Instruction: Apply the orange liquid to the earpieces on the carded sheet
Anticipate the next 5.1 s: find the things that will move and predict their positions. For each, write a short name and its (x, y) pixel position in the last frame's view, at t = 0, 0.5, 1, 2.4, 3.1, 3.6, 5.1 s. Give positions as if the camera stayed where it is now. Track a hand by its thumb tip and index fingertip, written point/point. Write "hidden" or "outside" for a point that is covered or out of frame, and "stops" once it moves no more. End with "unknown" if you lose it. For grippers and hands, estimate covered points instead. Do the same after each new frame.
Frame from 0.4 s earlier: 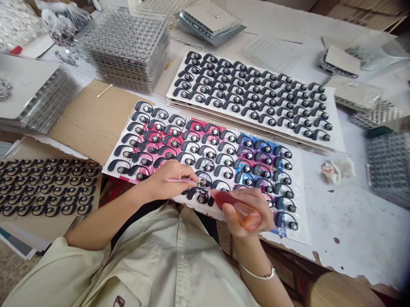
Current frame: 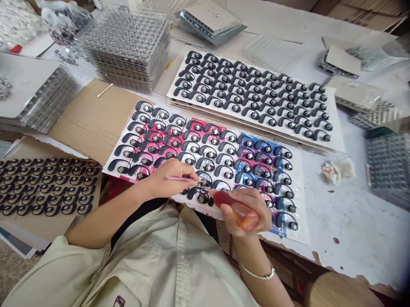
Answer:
orange liquid squeeze bottle: (234, 209) (229, 210) (248, 213) (233, 213) (232, 219) (232, 221) (250, 237)
pink stick tool: (181, 179) (182, 179) (180, 182) (188, 244) stops
left hand: (196, 184)/(199, 185) (196, 184)/(199, 184) (196, 184)/(198, 187) (199, 221)/(200, 218) (201, 222)/(200, 219) (201, 222)/(200, 219) (199, 220)/(199, 217)
right hand: (220, 202)/(231, 197) (214, 203)/(226, 197) (243, 206)/(250, 199) (222, 210)/(224, 200) (218, 216)/(224, 203) (218, 218)/(224, 206) (237, 238)/(239, 216)

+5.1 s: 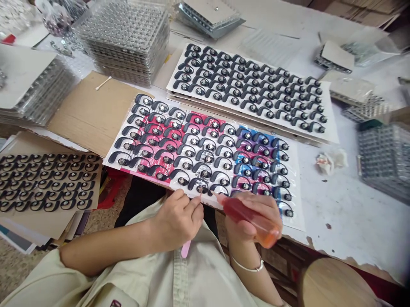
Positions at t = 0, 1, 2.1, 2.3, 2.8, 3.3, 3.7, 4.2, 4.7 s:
orange liquid squeeze bottle: (250, 220) (231, 221) (235, 225) (234, 225) (235, 227) (235, 227) (235, 225) (235, 225) (231, 225)
pink stick tool: (190, 232) (190, 231) (185, 223) (184, 221) (180, 210) (177, 204) (177, 199) (177, 191) (177, 187)
left hand: (200, 208)/(200, 206) (201, 207)/(201, 206) (192, 202)/(199, 206) (191, 202)/(199, 206) (195, 199)/(198, 203) (194, 196)/(197, 200) (194, 196)/(196, 198) (194, 193)/(198, 196) (193, 191)/(197, 194)
right hand: (238, 221)/(240, 202) (217, 221)/(227, 206) (223, 225)/(231, 209) (222, 225)/(230, 210) (222, 227)/(230, 211) (224, 228)/(230, 212) (225, 225)/(230, 209) (225, 225)/(230, 209) (219, 228)/(225, 210)

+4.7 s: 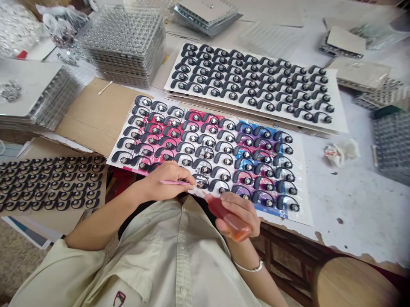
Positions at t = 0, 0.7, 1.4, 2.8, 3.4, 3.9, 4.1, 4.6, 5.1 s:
orange liquid squeeze bottle: (229, 217) (215, 223) (284, 231) (264, 201) (263, 202) (263, 206) (263, 207) (265, 209) (284, 227)
pink stick tool: (177, 183) (176, 183) (172, 192) (212, 232) stops
left hand: (192, 187)/(197, 189) (193, 188)/(196, 188) (195, 190)/(198, 192) (223, 211)/(221, 210) (223, 210)/(221, 210) (223, 211)/(222, 210) (224, 211)/(222, 209) (223, 211)/(221, 210) (222, 208)/(221, 210)
right hand: (217, 221)/(223, 203) (200, 233)/(210, 218) (291, 240)/(275, 209) (254, 200)/(257, 189) (249, 199)/(256, 189) (246, 201)/(257, 190) (246, 202)/(260, 191) (248, 203)/(262, 194) (279, 229)/(285, 210)

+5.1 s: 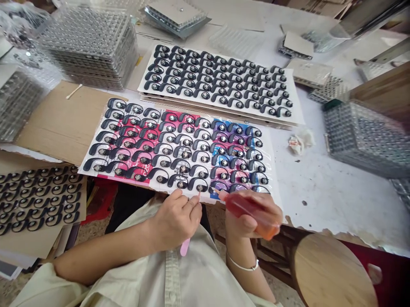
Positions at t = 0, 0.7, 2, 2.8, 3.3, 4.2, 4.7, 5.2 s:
orange liquid squeeze bottle: (251, 215) (235, 212) (235, 219) (238, 222) (237, 222) (238, 215) (233, 218) (230, 221)
pink stick tool: (190, 230) (188, 230) (189, 229) (188, 229) (184, 224) (177, 199) (178, 190) (176, 190)
left hand: (198, 205)/(198, 206) (198, 205)/(198, 206) (198, 205)/(199, 205) (197, 206)/(200, 206) (194, 203)/(198, 205) (193, 195)/(195, 198) (192, 192)/(195, 194) (192, 193)/(195, 194)
right hand: (246, 218)/(252, 199) (223, 211)/(236, 199) (223, 217)/(235, 206) (224, 220)/(236, 207) (224, 220)/(236, 206) (228, 215)/(234, 202) (222, 219)/(229, 203) (217, 222)/(225, 205)

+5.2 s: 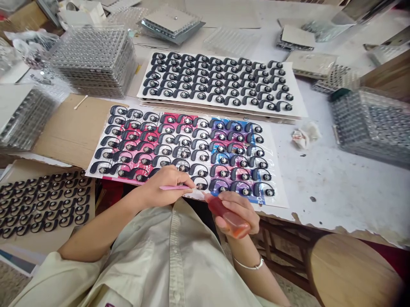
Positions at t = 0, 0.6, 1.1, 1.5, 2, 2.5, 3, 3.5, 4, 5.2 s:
orange liquid squeeze bottle: (228, 217) (231, 218) (292, 165) (241, 167) (228, 170) (225, 171) (226, 173) (226, 171) (237, 184) (232, 184)
pink stick tool: (176, 188) (175, 188) (178, 203) (188, 203) (194, 209) stops
left hand: (192, 191)/(195, 192) (191, 190)/(194, 192) (194, 189)/(198, 191) (196, 185)/(199, 186) (201, 189)/(202, 188) (202, 188)/(201, 188) (203, 187)/(202, 189) (202, 188)/(201, 188) stops
right hand: (216, 218)/(224, 202) (218, 219)/(226, 204) (299, 161)/(290, 152) (234, 165)/(236, 157) (215, 166)/(222, 165) (211, 167)/(219, 165) (211, 168)/(220, 166) (212, 166)/(221, 166) (225, 179)/(236, 173) (217, 179)/(231, 172)

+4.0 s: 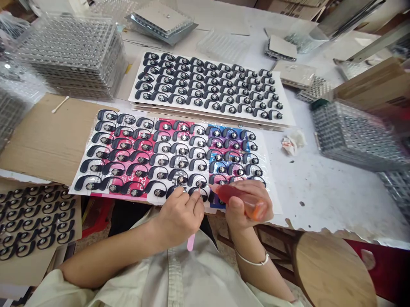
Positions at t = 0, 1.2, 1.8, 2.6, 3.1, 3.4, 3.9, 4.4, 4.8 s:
orange liquid squeeze bottle: (240, 200) (234, 200) (235, 201) (235, 203) (235, 204) (234, 203) (233, 202) (230, 204) (227, 205)
pink stick tool: (193, 225) (192, 225) (191, 224) (184, 214) (181, 209) (180, 204) (180, 198) (178, 191) (178, 191)
left hand: (200, 201)/(201, 201) (199, 202)/(200, 201) (198, 201)/(198, 202) (189, 195)/(197, 199) (189, 194)/(197, 196) (190, 193)/(196, 196) (192, 191)/(195, 195) (192, 189)/(195, 191) (191, 188)/(194, 190)
right hand: (226, 194)/(238, 189) (218, 194)/(233, 188) (220, 195)/(234, 190) (220, 198)/(231, 192) (219, 199)/(229, 193) (219, 199)/(229, 193) (219, 198)/(226, 193) (215, 199)/(226, 192) (212, 200)/(223, 192)

